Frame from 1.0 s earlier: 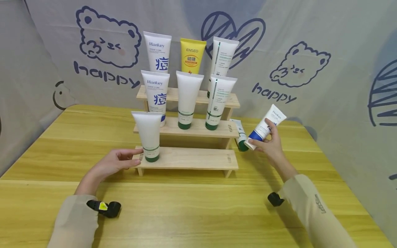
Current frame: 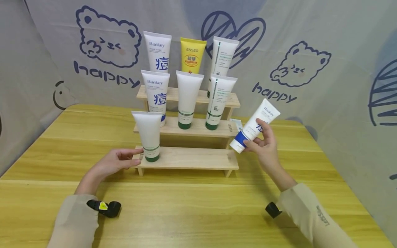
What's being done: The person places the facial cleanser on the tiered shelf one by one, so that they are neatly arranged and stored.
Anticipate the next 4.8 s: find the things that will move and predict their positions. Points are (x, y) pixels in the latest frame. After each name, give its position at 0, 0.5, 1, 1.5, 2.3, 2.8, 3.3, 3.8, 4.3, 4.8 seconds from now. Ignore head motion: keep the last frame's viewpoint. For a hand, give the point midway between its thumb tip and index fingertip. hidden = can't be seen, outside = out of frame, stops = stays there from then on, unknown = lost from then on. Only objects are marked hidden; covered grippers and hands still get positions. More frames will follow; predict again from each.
white and blue Hankey cleanser tube: (254, 125) (241, 128) (224, 127) (208, 126) (194, 131) (187, 135) (183, 137) stops
right hand: (246, 129) (233, 133) (216, 134) (200, 133) (187, 139) (181, 143) (178, 146) (183, 149) (197, 147) (223, 145)

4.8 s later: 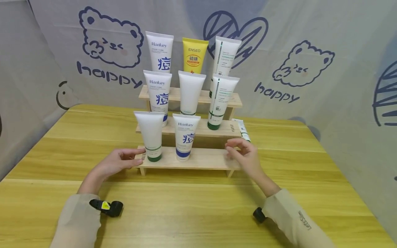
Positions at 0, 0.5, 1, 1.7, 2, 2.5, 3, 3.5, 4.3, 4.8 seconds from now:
white cleanser tube with green cap and cross stripes: (243, 132) (243, 132) (243, 132) (243, 134) (242, 134) (243, 135) (246, 133) (257, 131) (261, 130) (256, 125)
right hand: (225, 145) (245, 139) (249, 134) (240, 132) (238, 133) (239, 135) (244, 134) (254, 131) (257, 129) (256, 124)

